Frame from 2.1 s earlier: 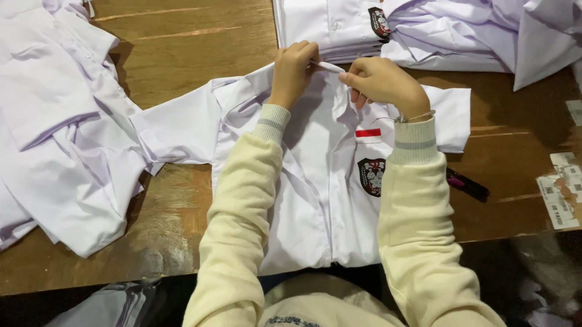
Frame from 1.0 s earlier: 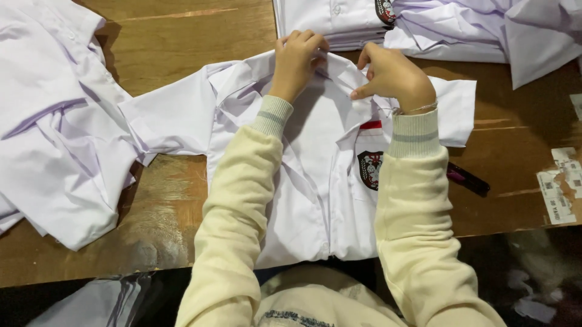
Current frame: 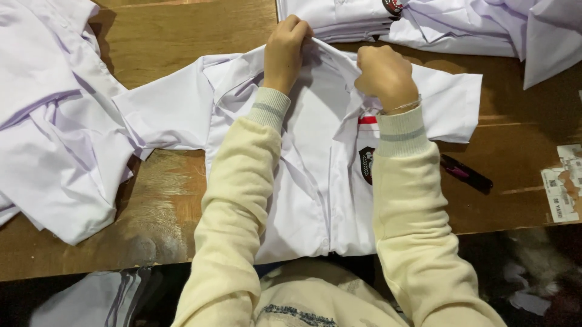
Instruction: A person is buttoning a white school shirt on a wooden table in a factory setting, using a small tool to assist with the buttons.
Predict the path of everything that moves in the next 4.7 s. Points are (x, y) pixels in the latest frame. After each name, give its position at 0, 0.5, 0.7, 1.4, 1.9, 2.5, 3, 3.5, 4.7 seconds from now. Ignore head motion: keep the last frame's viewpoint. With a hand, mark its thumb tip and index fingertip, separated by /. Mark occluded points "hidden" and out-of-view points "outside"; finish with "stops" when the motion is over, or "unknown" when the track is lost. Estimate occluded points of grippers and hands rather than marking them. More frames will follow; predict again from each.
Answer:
left hand: (301, 36)/(305, 35) (320, 31)/(317, 55) (331, 45)/(325, 59) (315, 35)/(317, 41) (334, 34)/(322, 20) (233, 63)/(220, 64) (261, 62)/(245, 62) (280, 35)/(265, 13) (255, 74)/(254, 61)
right hand: (371, 81)/(363, 72) (332, 81)/(339, 94) (359, 67)/(354, 69) (410, 57)/(417, 63) (351, 63)/(357, 48) (324, 49)/(330, 44) (297, 145)/(304, 145) (298, 157)/(303, 148) (270, 53)/(294, 81)

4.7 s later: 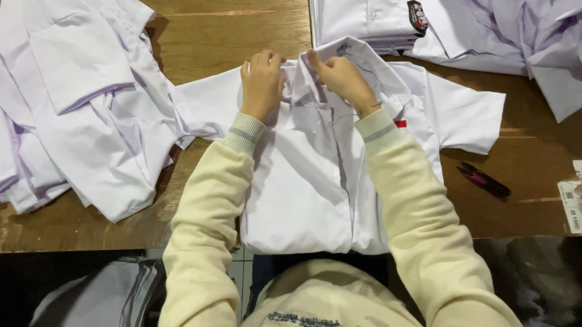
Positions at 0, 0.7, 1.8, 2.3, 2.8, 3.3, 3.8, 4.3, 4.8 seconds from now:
white short-sleeved school shirt with badge: (338, 153) (338, 152) (338, 150) (342, 152) (344, 141) (339, 146) (338, 152) (336, 145) (341, 153)
left hand: (284, 78)/(285, 66) (301, 79)/(293, 74) (224, 85)/(220, 76) (209, 124)/(177, 136) (149, 53)/(112, 31) (247, 262)/(220, 281) (269, 281)/(257, 287) (256, 278)/(245, 271) (195, 121)/(172, 141)
right hand: (303, 57)/(322, 84) (307, 49)/(308, 68) (325, 49)/(332, 27) (369, 28)/(366, 22) unknown

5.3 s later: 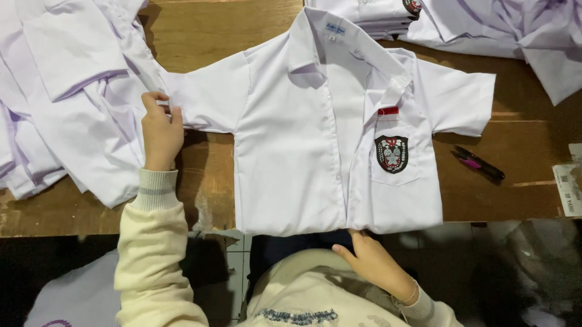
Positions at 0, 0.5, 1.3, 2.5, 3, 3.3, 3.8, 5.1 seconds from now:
white short-sleeved school shirt with badge: (335, 132) (335, 136) (335, 138) (334, 142) (331, 141) (332, 141) (330, 142) (336, 145)
left hand: (174, 108)/(164, 100) (246, 106)/(236, 82) (251, 73)/(246, 61) (309, 68)/(313, 33) (294, 51)/(295, 30) (304, 46)/(296, 42) (301, 46)/(298, 37) (363, 35)/(350, 41)
right hand: (334, 247)/(345, 232) (332, 258)/(347, 262) (362, 262)/(356, 241) (366, 33)/(373, 34) (358, 53)/(362, 34) (349, 50)/(351, 40) (343, 47)/(361, 46) (478, 76)/(482, 78)

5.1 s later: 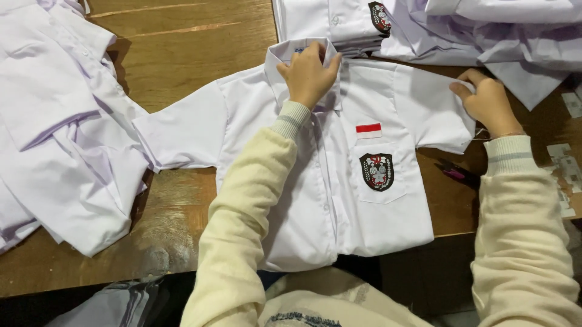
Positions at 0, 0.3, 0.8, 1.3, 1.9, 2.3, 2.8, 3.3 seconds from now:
left hand: (337, 54)/(325, 60) (330, 43)/(324, 54) (335, 54)/(338, 42) (341, 57)/(346, 59) (335, 73)/(316, 77) (328, 72)/(316, 76) stops
right hand: (454, 84)/(458, 86) (456, 89)/(462, 94) (460, 91)/(464, 97) (469, 89)/(478, 90) (341, 270)/(351, 270) (330, 252)/(335, 251) (329, 251)/(336, 262) (349, 283)/(360, 295)

